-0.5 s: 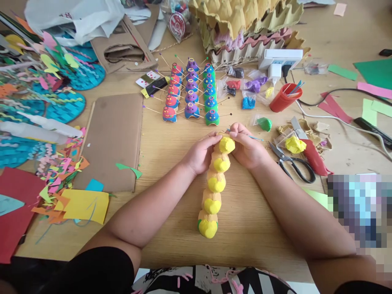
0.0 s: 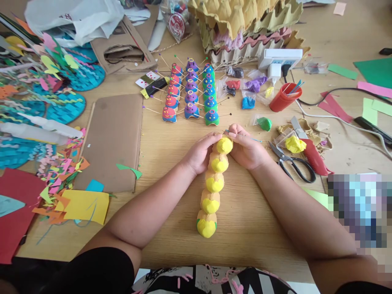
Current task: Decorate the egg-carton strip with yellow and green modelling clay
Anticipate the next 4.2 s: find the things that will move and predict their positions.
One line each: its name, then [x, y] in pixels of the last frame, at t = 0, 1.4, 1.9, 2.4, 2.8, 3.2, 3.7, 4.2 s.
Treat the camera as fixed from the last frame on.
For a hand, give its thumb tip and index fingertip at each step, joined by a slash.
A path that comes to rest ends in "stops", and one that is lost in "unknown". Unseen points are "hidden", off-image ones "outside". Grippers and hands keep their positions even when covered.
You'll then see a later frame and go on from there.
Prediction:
egg-carton strip with yellow clay: [214, 184] [230, 179] [225, 182] [221, 182] [220, 182] [221, 183] [221, 182] [221, 178]
thin blue modelling tool: [244, 137] hidden [246, 138] [246, 138] [244, 138] [243, 139] [248, 139] [253, 140]
left hand: [222, 134]/[218, 141] [221, 130]/[224, 131] [219, 131]/[222, 134] [221, 131]/[221, 137] [224, 134]/[217, 140] [222, 131]/[219, 139] [221, 127]/[223, 138] [219, 126]/[225, 134]
right hand: [227, 134]/[235, 134] [233, 127]/[238, 133] [228, 132]/[236, 134] [229, 131]/[236, 136] [226, 134]/[235, 137] [224, 136]/[235, 137] [229, 130]/[236, 137] [233, 126]/[237, 135]

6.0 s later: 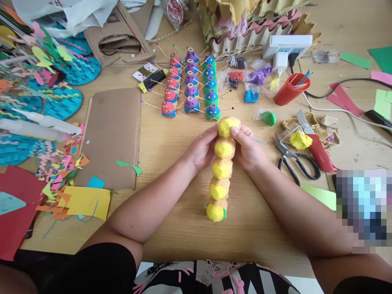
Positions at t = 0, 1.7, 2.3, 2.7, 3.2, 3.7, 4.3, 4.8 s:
egg-carton strip with yellow clay: [222, 170] [220, 172] [222, 175] [219, 173] [217, 169] [222, 170] [209, 168] [212, 171]
thin blue modelling tool: [254, 139] hidden hidden hidden [249, 139] [246, 138] [257, 137] [243, 134]
left hand: [224, 123]/[224, 124] [224, 126]/[226, 130] [229, 128]/[225, 137] [224, 126]/[224, 132] [218, 121]/[224, 123] [219, 122]/[225, 123] [214, 116]/[218, 127] [219, 119]/[216, 130]
right hand: [231, 124]/[228, 130] [239, 125]/[228, 131] [238, 125]/[230, 132] [239, 122]/[229, 132] [231, 128]/[223, 131] [225, 131]/[223, 131] [243, 121]/[235, 119] [219, 137]/[222, 121]

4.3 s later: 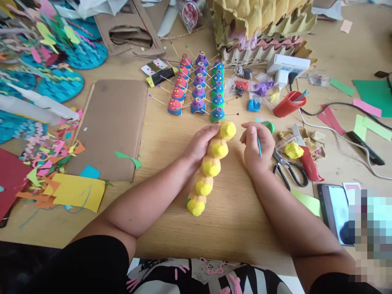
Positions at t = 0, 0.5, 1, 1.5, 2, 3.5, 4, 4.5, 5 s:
egg-carton strip with yellow clay: [211, 168] [213, 171] [217, 172] [219, 174] [217, 171] [218, 178] stops
thin blue modelling tool: [258, 143] [246, 140] [247, 142] [249, 142] [255, 139] hidden hidden hidden hidden
left hand: [221, 119]/[222, 130] [226, 123]/[221, 133] [229, 125]/[223, 135] [232, 127]/[225, 137] [229, 124]/[225, 134] [228, 128]/[232, 138] [228, 128]/[232, 139] [229, 128]/[238, 137] [229, 128]/[233, 135]
right hand: [248, 128]/[239, 125] [223, 140]/[228, 125] [221, 141]/[229, 127] [229, 135]/[230, 130] [242, 127]/[238, 126] [233, 131]/[234, 141] [234, 130]/[236, 140] [236, 135]/[236, 145] [233, 138]/[235, 143]

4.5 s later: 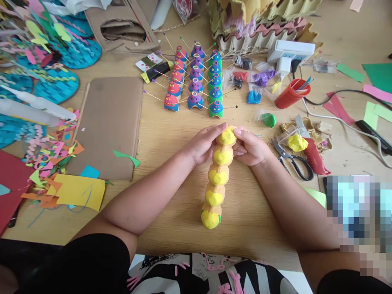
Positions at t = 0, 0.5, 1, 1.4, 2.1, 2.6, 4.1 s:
thin blue modelling tool: hidden hidden hidden [253, 137] [256, 132] [247, 131] [246, 132]
left hand: [228, 122]/[237, 130] [227, 121]/[232, 128] [225, 120]/[233, 129] [222, 115]/[235, 128] [214, 110]/[226, 122] [214, 110]/[228, 121] [216, 112]/[222, 122]
right hand: [234, 128]/[235, 139] [231, 131]/[234, 137] [234, 129]/[234, 137] [233, 128]/[233, 135] [245, 109]/[237, 124] [230, 122]/[235, 127] [229, 123]/[233, 129]

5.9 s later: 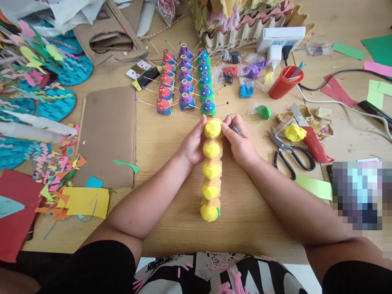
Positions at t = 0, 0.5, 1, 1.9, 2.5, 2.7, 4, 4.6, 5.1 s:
thin blue modelling tool: [236, 129] [235, 129] [235, 126] [232, 127] [235, 126] [237, 126] [228, 128] [226, 126] [225, 125]
left hand: [205, 109]/[217, 120] [206, 107]/[217, 121] [209, 111]/[218, 122] [215, 112]/[220, 125] [220, 115]/[217, 130] [221, 115]/[218, 130] [213, 113]/[218, 119] [215, 114]/[221, 119] [218, 120]/[220, 121]
right hand: [221, 121]/[227, 129] [219, 122]/[226, 129] [210, 135]/[217, 114] [210, 138]/[216, 126] [216, 130]/[221, 123] [219, 129]/[223, 122] [214, 132]/[216, 122] [217, 128]/[216, 122] [218, 126]/[217, 122]

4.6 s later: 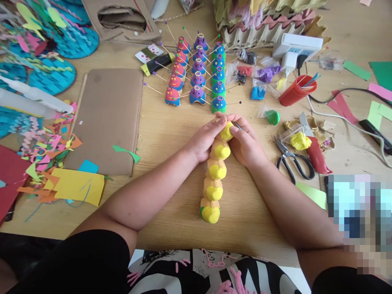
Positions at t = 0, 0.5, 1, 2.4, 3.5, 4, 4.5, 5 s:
egg-carton strip with yellow clay: [217, 171] [218, 170] [217, 169] [223, 165] [219, 164] [217, 162] [217, 160] [237, 161]
thin blue modelling tool: [238, 126] [237, 124] [238, 124] [249, 122] [248, 124] hidden hidden hidden
left hand: [229, 111]/[233, 118] [230, 119]/[232, 119] [228, 118]/[232, 119] [229, 114]/[224, 117] [229, 115]/[223, 104] [225, 108]/[222, 102] [222, 106]/[223, 101] [230, 122]/[223, 105]
right hand: [229, 126]/[227, 120] [230, 125]/[228, 120] [230, 126]/[227, 119] [241, 119]/[239, 113] [236, 121]/[235, 115] [246, 113]/[242, 120] [236, 121]/[233, 127] [246, 112]/[243, 123]

